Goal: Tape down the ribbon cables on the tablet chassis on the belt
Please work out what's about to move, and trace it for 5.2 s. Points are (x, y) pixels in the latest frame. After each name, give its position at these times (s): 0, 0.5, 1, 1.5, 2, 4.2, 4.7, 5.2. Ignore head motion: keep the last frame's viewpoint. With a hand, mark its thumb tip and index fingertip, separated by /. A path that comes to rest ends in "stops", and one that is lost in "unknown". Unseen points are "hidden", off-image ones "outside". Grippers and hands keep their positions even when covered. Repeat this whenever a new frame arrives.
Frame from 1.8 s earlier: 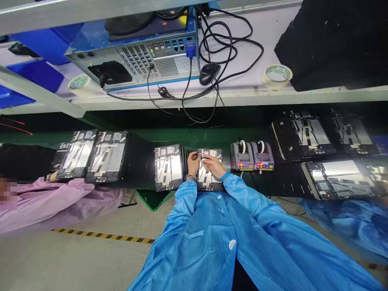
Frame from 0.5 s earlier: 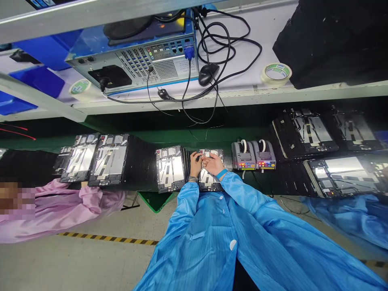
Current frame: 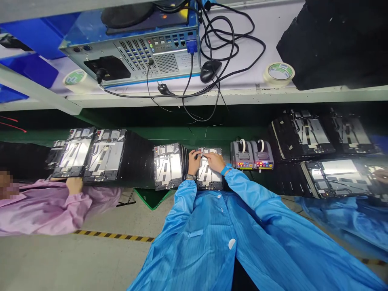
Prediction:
open tablet chassis: (209, 168) (209, 168) (209, 168) (209, 168) (211, 168) hidden hidden (148, 114)
stack of tablet chassis: (169, 167) (169, 167) (169, 167) (169, 167) (169, 167) hidden hidden (156, 120)
right hand: (208, 160)/(204, 157) (208, 161)/(202, 157) (222, 160)/(218, 159) (231, 172)/(228, 168) (221, 178)/(221, 170) (208, 164)/(201, 163) (224, 166)/(218, 162) (241, 179)/(241, 180)

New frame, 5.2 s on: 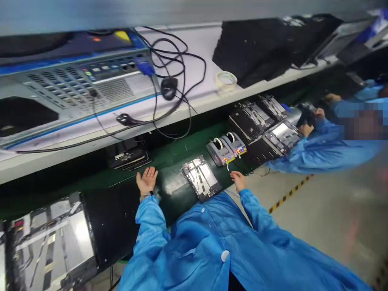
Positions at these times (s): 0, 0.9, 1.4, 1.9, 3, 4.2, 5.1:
open tablet chassis: (126, 150) (126, 150) (102, 157) (79, 171) stops
stack of tablet chassis: (129, 154) (129, 154) (109, 160) (80, 170) stops
small tape strip: (228, 167) (230, 167) (232, 171) (228, 169) (200, 171) (192, 172) hidden
left hand: (158, 169)/(163, 168) (175, 176)/(176, 176) (122, 152)/(102, 172) (149, 165)/(144, 166) (194, 177)/(184, 174) (188, 175)/(185, 174) (190, 174)/(184, 172)
right hand: (232, 171)/(231, 172) (229, 168)/(230, 167) (233, 172)/(234, 173) (230, 171)/(230, 172) (202, 169)/(203, 170) (194, 174)/(195, 174) (200, 170)/(200, 171)

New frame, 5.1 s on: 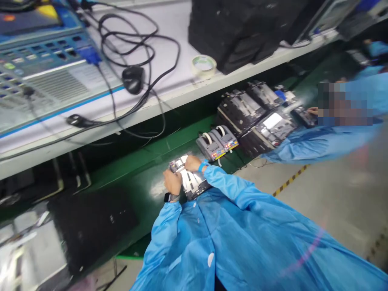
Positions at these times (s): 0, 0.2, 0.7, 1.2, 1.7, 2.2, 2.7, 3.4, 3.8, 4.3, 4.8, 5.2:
small tape strip: hidden hidden (228, 152) (228, 152) (228, 152) (230, 151) hidden hidden (197, 153) (193, 151) (189, 154) (188, 156)
small tape strip: hidden hidden hidden hidden hidden hidden hidden hidden (199, 142) (193, 137) (186, 144) (185, 144)
left hand: (176, 174)/(171, 172) (189, 182)/(188, 175) (196, 182)/(192, 171) (196, 181)/(192, 171) (195, 182)/(193, 172) (190, 183)/(184, 173) (188, 182)/(183, 173) (191, 168)/(186, 161) (189, 159)/(184, 155) stops
right hand: (187, 168)/(188, 169) (189, 167)/(190, 168) (190, 166)/(190, 167) (191, 166)/(191, 167) (187, 167)/(192, 165) (231, 152)/(232, 156) unknown

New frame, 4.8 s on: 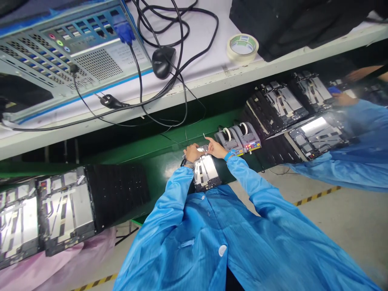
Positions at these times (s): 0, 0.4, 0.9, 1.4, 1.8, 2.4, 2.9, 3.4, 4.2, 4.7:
small tape strip: (204, 136) (204, 135) (209, 135) (188, 149) (183, 146) (186, 147) (190, 162) stops
left hand: (207, 151)/(199, 147) (207, 152)/(199, 147) (202, 149)/(199, 145) (185, 163)/(183, 159) (188, 160)/(186, 158) (189, 159)/(186, 158) (189, 160)/(182, 152) (188, 160)/(184, 152) (189, 160)/(187, 153) (189, 159)/(190, 156)
right hand: (208, 152)/(205, 138) (207, 152)/(205, 136) (207, 153)/(208, 135) (194, 160)/(189, 149) (192, 157)/(183, 147) (194, 158)/(188, 149) (193, 164)/(191, 159) (195, 163)/(191, 159) stops

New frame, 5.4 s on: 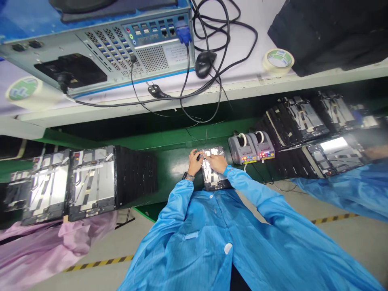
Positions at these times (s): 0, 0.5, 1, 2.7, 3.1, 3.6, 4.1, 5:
open tablet chassis: (215, 168) (215, 168) (214, 168) (179, 171) stops
small tape strip: (245, 167) (245, 167) (245, 167) hidden (203, 159) (203, 160) hidden hidden
left hand: (203, 157)/(204, 153) (204, 156)/(204, 153) (210, 171)/(203, 161) (198, 162)/(199, 161) (200, 161)/(199, 161) (201, 161)/(199, 161) (202, 162)/(200, 160) (216, 176)/(217, 166)
right hand: (210, 162)/(205, 153) (216, 156)/(212, 152) (223, 173)/(225, 165) unknown

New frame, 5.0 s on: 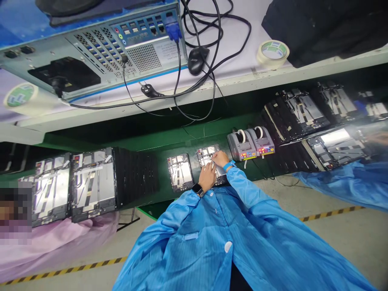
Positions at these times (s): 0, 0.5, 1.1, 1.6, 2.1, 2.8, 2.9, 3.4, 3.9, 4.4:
small tape strip: hidden hidden hidden (264, 157) (269, 158) (271, 155) (271, 155) (219, 148) (219, 145) (214, 148)
small tape strip: hidden hidden hidden hidden hidden hidden (260, 156) (219, 133) (222, 131) (211, 136)
left hand: (216, 174)/(216, 164) (216, 175)/(216, 164) (210, 172)/(207, 161) (218, 166)/(215, 156) (218, 166)/(215, 156) (216, 153)/(212, 147) stops
right hand: (213, 158)/(213, 159) (213, 158)/(214, 158) (247, 161)/(246, 165) (264, 157)/(264, 159) (264, 157)/(269, 160) unknown

